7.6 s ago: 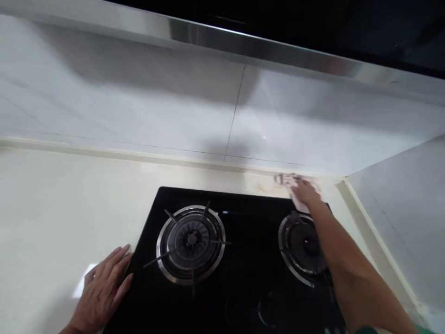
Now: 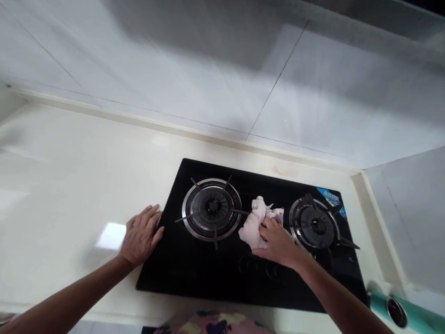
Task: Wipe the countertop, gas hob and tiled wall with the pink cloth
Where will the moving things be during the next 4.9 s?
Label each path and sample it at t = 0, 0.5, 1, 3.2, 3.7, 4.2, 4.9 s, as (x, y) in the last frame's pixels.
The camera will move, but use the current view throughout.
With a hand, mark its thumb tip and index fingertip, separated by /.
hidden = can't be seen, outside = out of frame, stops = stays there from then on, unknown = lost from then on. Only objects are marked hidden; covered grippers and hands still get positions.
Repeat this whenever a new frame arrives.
pink cloth: (259, 224) (285, 195) (266, 223) hidden hidden (269, 229) (287, 248)
right hand: (254, 251)/(254, 234) (278, 192)/(286, 185) (254, 237)/(256, 222) unknown

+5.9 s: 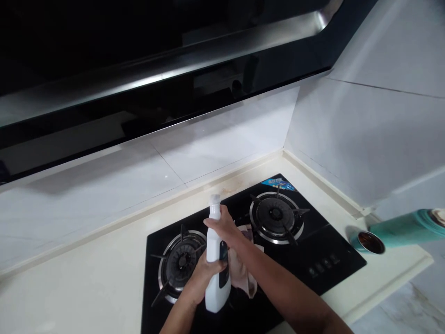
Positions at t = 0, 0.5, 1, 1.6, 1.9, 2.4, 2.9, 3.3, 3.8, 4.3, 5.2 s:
white spray bottle: (217, 258) (217, 242) (216, 239) (225, 233) (223, 234) (213, 241) (214, 246) (211, 264) (213, 280) (173, 326) outside
left hand: (227, 264)/(224, 253) (227, 252)/(225, 244) (226, 250)/(223, 242) (236, 247)/(233, 239) (233, 250)/(228, 240) (225, 256)/(221, 247) (226, 263)/(221, 250) (228, 281)/(223, 264) (231, 291)/(228, 266) (223, 315)/(212, 280) outside
right hand: (205, 221)/(214, 210) (207, 212)/(215, 207) (205, 212)/(213, 204) (217, 205)/(227, 204) (210, 211)/(219, 202) (200, 217)/(210, 212) (201, 224)/(209, 212) (202, 236)/(210, 220) (205, 244)/(215, 230) (170, 301)/(177, 257) outside/(123, 323)

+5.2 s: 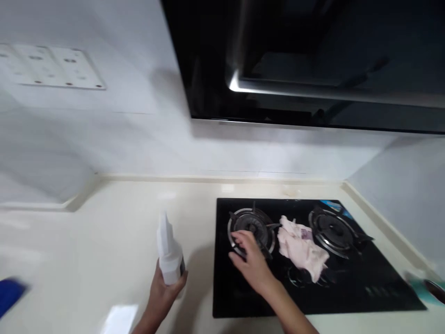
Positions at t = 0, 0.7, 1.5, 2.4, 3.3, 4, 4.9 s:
pink cloth: (301, 248) (301, 248) (301, 248) (283, 215) (229, 199) (222, 212) (210, 235)
white spray bottle: (170, 255) (95, 245) (100, 217) stops
left hand: (186, 272)/(176, 259) (127, 247)/(108, 250) (153, 250)/(143, 241) (183, 263)/(183, 253) stops
right hand: (232, 256)/(231, 237) (250, 278)/(246, 270) (294, 261)/(291, 251) (275, 209)/(273, 204) (221, 210)/(219, 198) (212, 223)/(210, 210) (205, 258)/(199, 242)

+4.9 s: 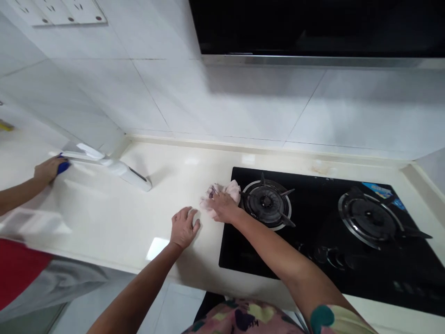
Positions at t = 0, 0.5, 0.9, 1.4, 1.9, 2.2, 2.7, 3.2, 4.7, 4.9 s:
pink cloth: (221, 199) (240, 238) (288, 250) (234, 249) (286, 251) (290, 258) (322, 218) (302, 214) (305, 209) (303, 219)
right hand: (214, 217)/(210, 202) (229, 252)/(232, 241) (276, 253)/(283, 248) (223, 262)/(228, 251) (274, 255)/(281, 251) (292, 258)/(294, 258) (338, 221)/(343, 220) (302, 226)/(300, 209) (301, 208)/(310, 206) (300, 215)/(305, 216)

